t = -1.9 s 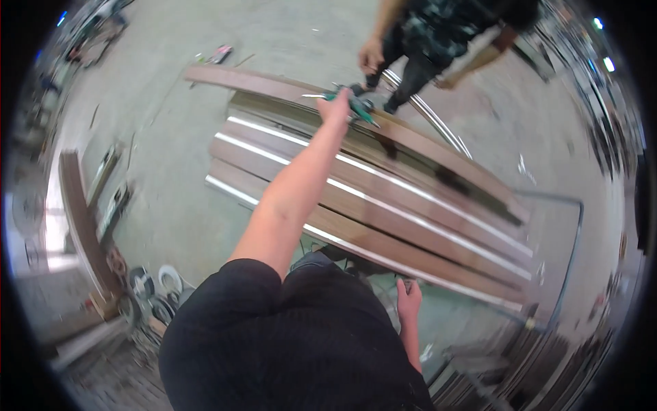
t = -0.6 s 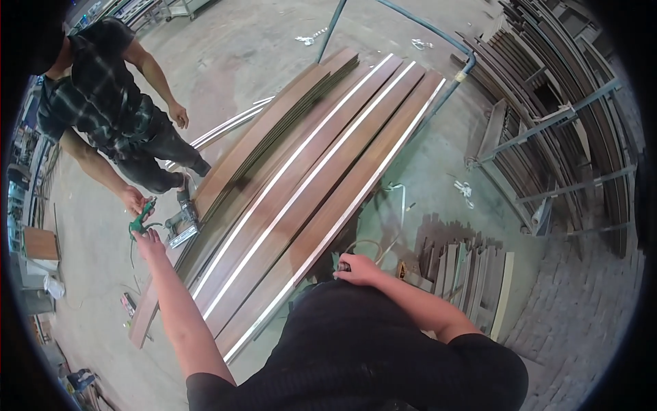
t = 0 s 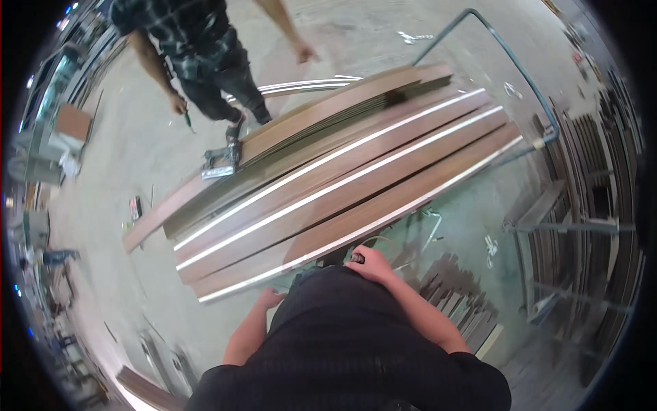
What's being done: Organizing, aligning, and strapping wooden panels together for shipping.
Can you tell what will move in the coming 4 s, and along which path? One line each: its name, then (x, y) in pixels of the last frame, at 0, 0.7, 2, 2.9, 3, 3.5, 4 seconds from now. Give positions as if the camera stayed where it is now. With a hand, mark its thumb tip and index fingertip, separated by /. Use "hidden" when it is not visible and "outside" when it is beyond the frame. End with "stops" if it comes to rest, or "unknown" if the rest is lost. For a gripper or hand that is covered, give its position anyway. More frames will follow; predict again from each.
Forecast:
thin air hose: (382, 240) (319, 208) (236, 351) (249, 332) (253, 335) (254, 334) (249, 327)
left hand: (285, 293)/(275, 292) (310, 267)/(306, 272) (178, 380)/(184, 385) (210, 374)/(212, 372) (208, 374)/(210, 372) (218, 374)/(220, 372) (228, 359)/(230, 359)
right hand: (346, 265)/(353, 257) (302, 135)/(292, 148) (256, 331)/(258, 326) (268, 349)/(275, 339) (274, 346)/(281, 335) (280, 339)/(288, 326) (255, 360)/(270, 350)

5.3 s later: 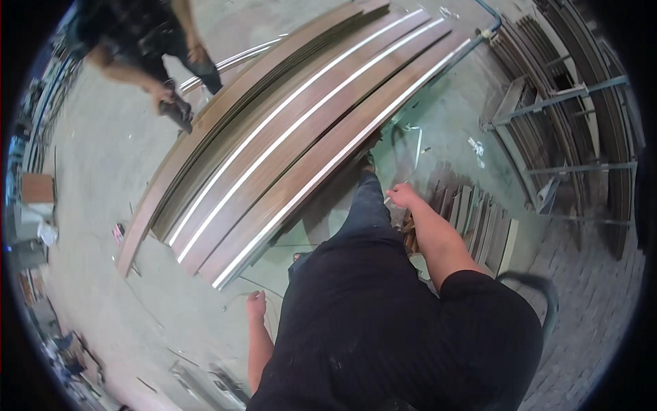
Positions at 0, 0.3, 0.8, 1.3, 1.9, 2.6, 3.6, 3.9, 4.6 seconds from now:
small utility blade: hidden hidden (428, 151) (426, 153) (412, 140) (276, 161) (341, 155) (326, 160) (267, 228)
left hand: (263, 290)/(259, 290) (290, 214)/(271, 215) (296, 183)/(286, 180) (321, 179)/(302, 186) (334, 171)/(318, 176) (307, 296)/(312, 301) (293, 271)/(289, 275) (280, 289)/(278, 291) (294, 346)/(303, 342)
right hand: (386, 192)/(393, 196) (413, 164)/(416, 169) (422, 153)/(426, 159) (425, 157)/(426, 159) (410, 141)/(410, 141) (282, 172)/(289, 169) (349, 165)/(345, 165) (331, 175)/(329, 174) (271, 233)/(279, 238)

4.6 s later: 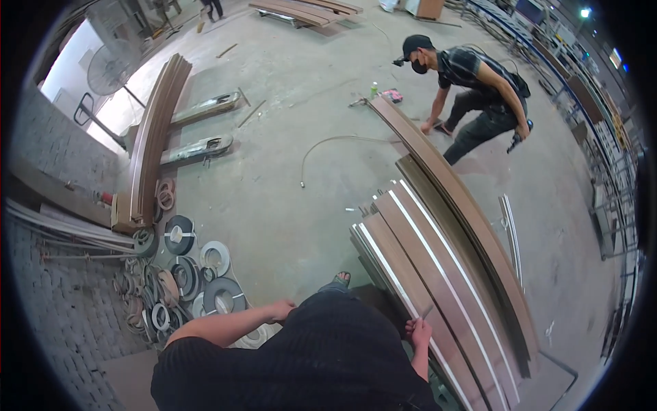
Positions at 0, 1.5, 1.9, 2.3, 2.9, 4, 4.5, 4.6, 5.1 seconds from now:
small utility blade: (424, 314) (447, 339) (444, 328) (429, 283) (413, 288) (391, 215) (403, 177) (404, 177) (390, 140)
left hand: (303, 310)/(300, 314) (307, 397)/(311, 389) (294, 376)/(295, 370) (266, 306)/(265, 307) (296, 208)/(297, 199) (357, 88)/(352, 84) (354, 73)/(348, 75) (349, 85)/(344, 87) (308, 99)/(300, 99)
right hand: (419, 318)/(412, 322) (443, 343)/(438, 345) (439, 333)/(434, 336) (423, 290)/(418, 296) (406, 289)/(401, 292) (387, 218)/(383, 222) (397, 181)/(394, 186) (397, 178)/(395, 186) (389, 142)/(386, 145)

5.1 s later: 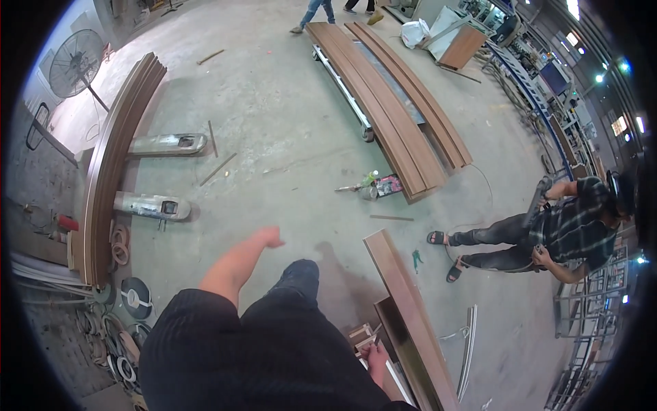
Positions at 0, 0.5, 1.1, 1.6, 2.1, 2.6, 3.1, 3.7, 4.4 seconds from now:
small utility blade: (376, 340) (382, 293) (386, 226) (366, 267) (318, 333) (275, 382) (290, 394) (266, 389) outside
left hand: (285, 245)/(276, 232) (342, 90)/(335, 86) (350, 89)/(346, 88) (266, 221)/(260, 222) (348, 138)/(345, 133) (307, 262)/(309, 250) (393, 261)/(390, 249) (334, 307)/(341, 299) (291, 400)/(295, 391)
right hand: (373, 344)/(369, 346) (372, 299)/(377, 291) (382, 223)/(380, 225) (374, 256)/(370, 259) (334, 317)/(332, 317) (271, 380)/(270, 378) (284, 389)/(284, 389) (266, 385)/(260, 383) outside

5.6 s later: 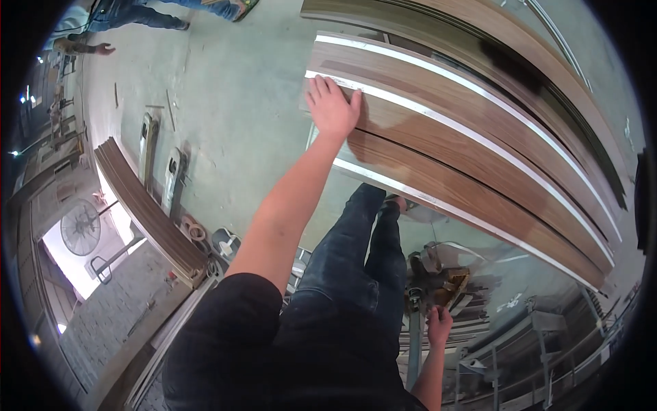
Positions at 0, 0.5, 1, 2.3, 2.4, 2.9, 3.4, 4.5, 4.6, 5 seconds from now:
small utility blade: (439, 311) (447, 292) (433, 287) (544, 252) (552, 251) (562, 222) (582, 235) (557, 257) (557, 265) (566, 276)
wooden panel with white strip: (483, 164) (473, 146) (485, 162) (539, 200) (544, 201) (554, 208) stops
left hand: (356, 90)/(329, 78) (327, 92)/(314, 77) (383, 114)/(361, 85) (423, 109)/(393, 97) (453, 124)/(426, 108) (509, 165)/(487, 141) (503, 163)/(482, 138) (494, 187)/(495, 155) (487, 202)/(489, 173) (472, 219)/(460, 194)
right hand: (435, 308)/(433, 308) (440, 290)/(438, 291) (427, 283)/(426, 283) (546, 253)/(547, 248) (552, 251)/(555, 245) (564, 226)/(569, 214) (584, 239)/(587, 230) (555, 259)/(559, 254) (558, 265)/(561, 261) (566, 275)/(567, 277)

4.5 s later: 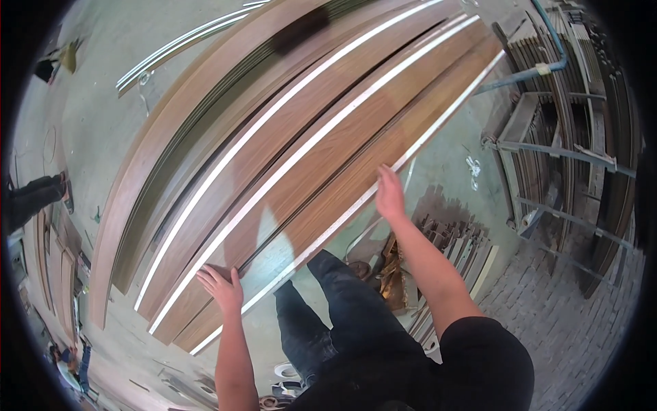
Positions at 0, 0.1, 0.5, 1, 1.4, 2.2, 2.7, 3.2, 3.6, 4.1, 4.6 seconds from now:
small utility blade: (381, 175) (398, 171) (444, 133) (442, 122) (483, 160) (327, 232) hidden hidden hidden hidden hidden
left hand: (236, 271)/(205, 267) (249, 278)/(220, 274) (270, 286)/(241, 291) (271, 285)/(238, 292) (283, 278)/(250, 284) (283, 363)/(295, 360) (271, 391)/(280, 387) (242, 396)/(248, 393) (182, 397)/(189, 395) (108, 366)/(110, 365) (81, 348)/(84, 350)
right hand: (379, 182)/(379, 169) (397, 171)/(397, 160) (441, 134)/(448, 130) (445, 126)/(448, 126) (481, 169)/(489, 163) (322, 238)/(332, 239) (241, 327)/(244, 312) (156, 383)/(157, 377) (131, 349)/(133, 342) (87, 319)/(92, 314) (84, 319)/(88, 319)

